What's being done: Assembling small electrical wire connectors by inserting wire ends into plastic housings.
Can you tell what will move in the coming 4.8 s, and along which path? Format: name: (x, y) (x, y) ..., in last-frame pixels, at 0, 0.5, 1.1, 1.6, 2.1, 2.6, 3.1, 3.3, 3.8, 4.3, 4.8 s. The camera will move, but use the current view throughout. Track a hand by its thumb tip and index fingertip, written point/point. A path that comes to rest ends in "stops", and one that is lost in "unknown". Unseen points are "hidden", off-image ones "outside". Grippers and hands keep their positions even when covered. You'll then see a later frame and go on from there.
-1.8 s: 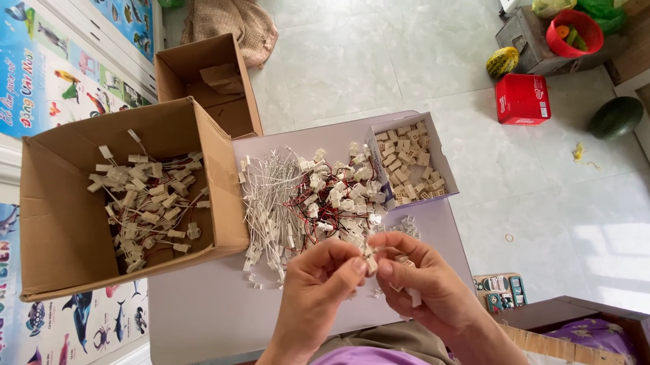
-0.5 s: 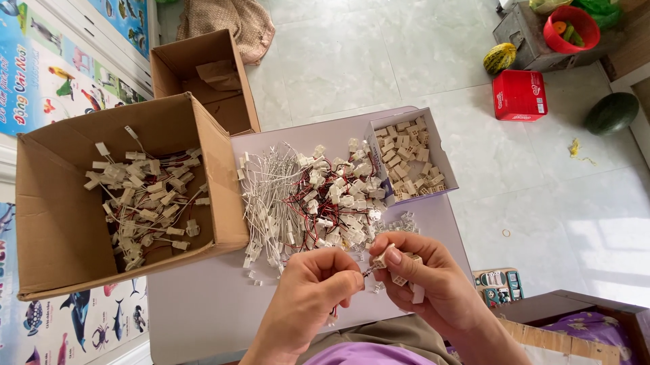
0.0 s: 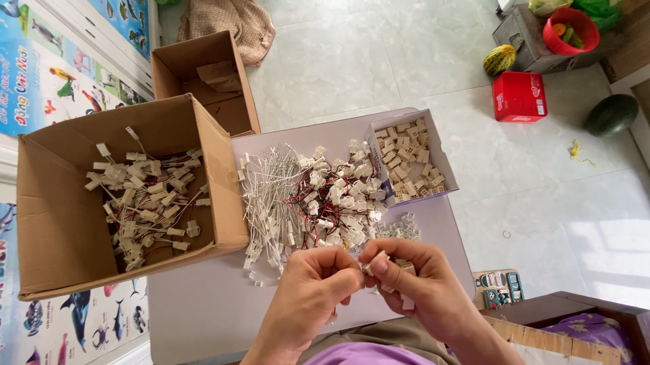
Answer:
cream plastic connector housing: (374, 267) (380, 259) (439, 246) (385, 254) (384, 258) (387, 265) (385, 261) (382, 262) (384, 268) (332, 263) (325, 284)
red-black wire with white plug: (350, 287) (368, 265) (418, 274) (377, 282) (371, 266) (373, 272) (371, 283) (370, 288) (368, 298) (341, 288) (323, 330)
white wire with white plug: hidden hidden hidden hidden hidden hidden hidden hidden hidden (276, 260) (299, 261)
handful of cream connector housings: (400, 294) (402, 288) (460, 268) (408, 281) (415, 282) (418, 291) (420, 290) (417, 293) (406, 293) (366, 289) (352, 304)
left hand: (356, 276)/(356, 285) (363, 269)/(364, 275) (373, 262)/(363, 254) (376, 256)/(385, 246) (383, 269)/(382, 253) (384, 279)/(382, 262) (383, 273)/(383, 253) (380, 275)/(377, 255) (342, 284)/(343, 272) (279, 264)/(281, 271) (274, 258)/(286, 254)
right hand: (382, 258)/(367, 256) (391, 251)/(375, 249) (446, 237)/(436, 242) (393, 251)/(383, 254) (398, 249)/(386, 254) (402, 254)/(394, 274) (401, 250)/(395, 268) (396, 254)/(390, 272) (387, 266)/(388, 277) (340, 266)/(335, 270) (327, 289)/(324, 306)

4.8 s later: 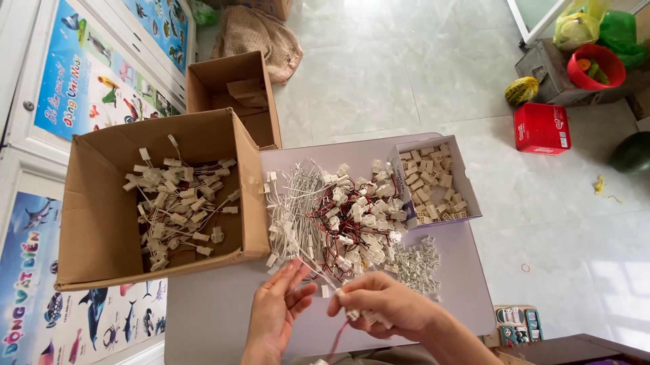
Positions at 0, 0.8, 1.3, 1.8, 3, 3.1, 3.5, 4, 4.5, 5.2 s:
cream plastic connector housing: (340, 294) (355, 286) (377, 268) (379, 272) hidden hidden (375, 285) (379, 288) (381, 293) (392, 279)
red-black wire with white plug: (336, 340) (354, 326) (390, 284) (387, 285) (384, 294) (381, 297) hidden hidden hidden hidden
white wire with white plug: (315, 270) (334, 245) (345, 313) (360, 320) (375, 294) (373, 293) (371, 286) (373, 287) (375, 292) (364, 283)
handful of cream connector housings: (366, 316) (385, 291) (410, 298) (418, 284) (420, 278) (416, 280) (404, 292) (403, 306) (406, 315) (416, 304)
left hand: (289, 265)/(301, 262) (338, 269)/(347, 266) (351, 264)/(364, 267) (377, 292)/(386, 306) (375, 303)/(372, 323) (371, 298)/(372, 317) (374, 291)/(370, 312) (370, 291)/(369, 309) (370, 293)/(373, 297) (386, 279)/(380, 279)
right hand: (342, 299)/(337, 316) (353, 297)/(364, 313) (388, 272)/(368, 267) (387, 265)/(377, 275) (390, 270)/(381, 281) (385, 272)/(377, 283) (379, 272)/(370, 281) (386, 272)/(373, 286) (389, 274)/(379, 288) (400, 260)/(384, 277)

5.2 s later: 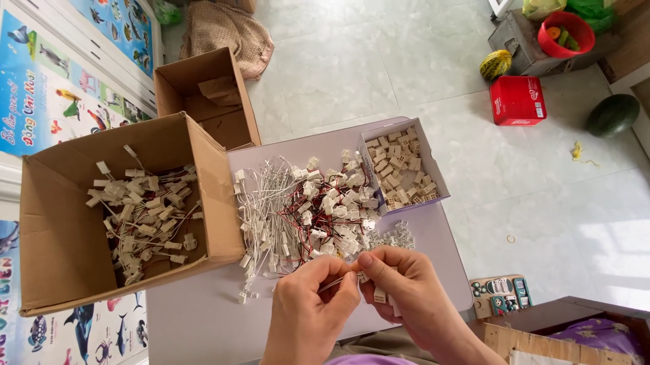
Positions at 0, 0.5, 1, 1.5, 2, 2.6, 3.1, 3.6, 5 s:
cream plastic connector housing: (362, 276) (449, 241) (413, 260) (385, 259) (383, 250) (385, 262) (142, 211) hidden hidden
red-black wire with white plug: hidden (426, 249) (402, 271) (389, 280) (373, 290) (247, 261) (141, 237) hidden hidden
white wire with white plug: (333, 283) (417, 259) (396, 281) (389, 283) (388, 282) (256, 267) (144, 253) hidden hidden
handful of cream connector housings: (386, 298) (472, 261) (435, 280) (414, 286) (418, 286) (402, 287) (429, 263) (393, 280) (367, 284)
red-black wire with white plug: hidden hidden hidden hidden hidden hidden hidden (316, 262) (332, 245)
left hand: (353, 277)/(349, 277) (371, 276)/(367, 274) (372, 280)/(369, 273) (379, 262)/(378, 256) (381, 262)/(381, 251) (384, 274)/(382, 256) (137, 222)/(126, 215) (313, 251)/(307, 257) (332, 239)/(325, 226)
right hand: (368, 256)/(355, 274) (456, 224)/(439, 240) (412, 249)/(408, 266) (389, 257)/(381, 269) (398, 247)/(390, 261) (392, 248)/(395, 261) (422, 224)/(412, 243) (374, 255)/(364, 265) (345, 253)/(336, 265)

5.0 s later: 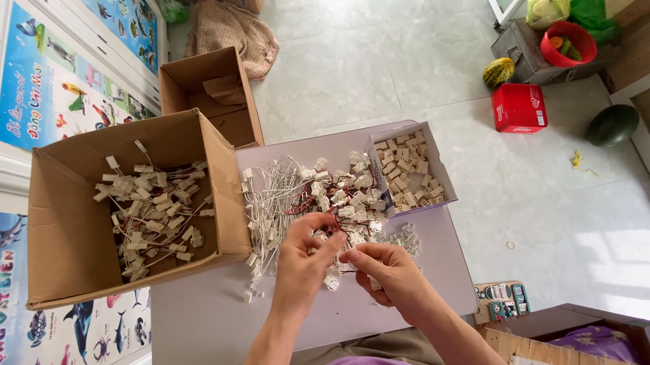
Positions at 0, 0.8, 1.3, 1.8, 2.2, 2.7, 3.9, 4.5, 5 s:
handful of cream connector housings: (376, 283) (368, 267) (381, 265) (395, 263) (393, 268) (398, 266) (395, 287) (398, 283) (400, 286)
red-black wire with white plug: (340, 243) (335, 244) (331, 259) (348, 268) (356, 277) (357, 273) (358, 270) (350, 271) (351, 271)
left hand: (341, 237)/(333, 224) (330, 228)/(326, 215) (324, 236)/(333, 241) (348, 272)/(353, 284) (350, 284)/(344, 294) (348, 283)/(345, 292) (352, 279)/(354, 287) (344, 275)/(348, 284) (342, 279)/(344, 288)
right hand: (354, 251)/(345, 264) (345, 262)/(347, 263) (349, 269)/(342, 258) (359, 265)/(353, 258) (359, 268)/(351, 261) (364, 263)/(361, 262) (375, 252)/(361, 260) (378, 259)/(362, 245) (376, 257)/(363, 262)

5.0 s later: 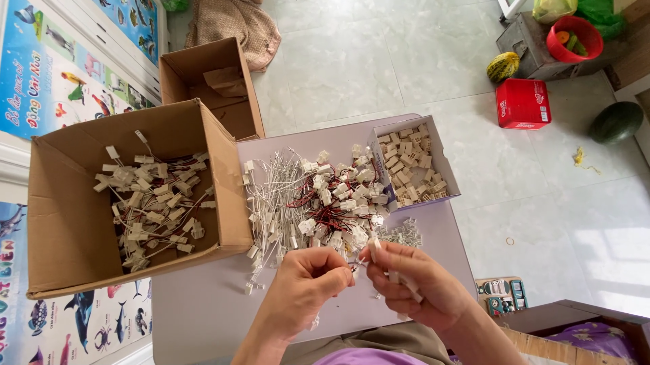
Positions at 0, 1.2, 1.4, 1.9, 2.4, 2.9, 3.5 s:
handful of cream connector housings: (404, 284) (418, 265) (417, 264) (414, 269) (408, 273) (407, 276) hidden
red-black wire with white plug: (354, 268) (365, 273) (366, 273) (364, 276) (360, 273) (361, 271) (397, 268)
cream plastic connector housing: (375, 245) (377, 268) (377, 268) (374, 277) (367, 273) (367, 271) (426, 258)
left hand: (345, 275)/(348, 285) (358, 290)/(353, 298) (361, 293)/(351, 302) (359, 301)/(346, 309) (359, 280)/(357, 287) (362, 276)/(362, 287) (355, 266)/(354, 267)
right hand: (381, 254)/(367, 258) (389, 254)/(377, 268) (388, 253)/(378, 269) (384, 262)/(373, 275) (378, 262)/(364, 273) (380, 257)/(365, 274) (436, 244)/(426, 254)

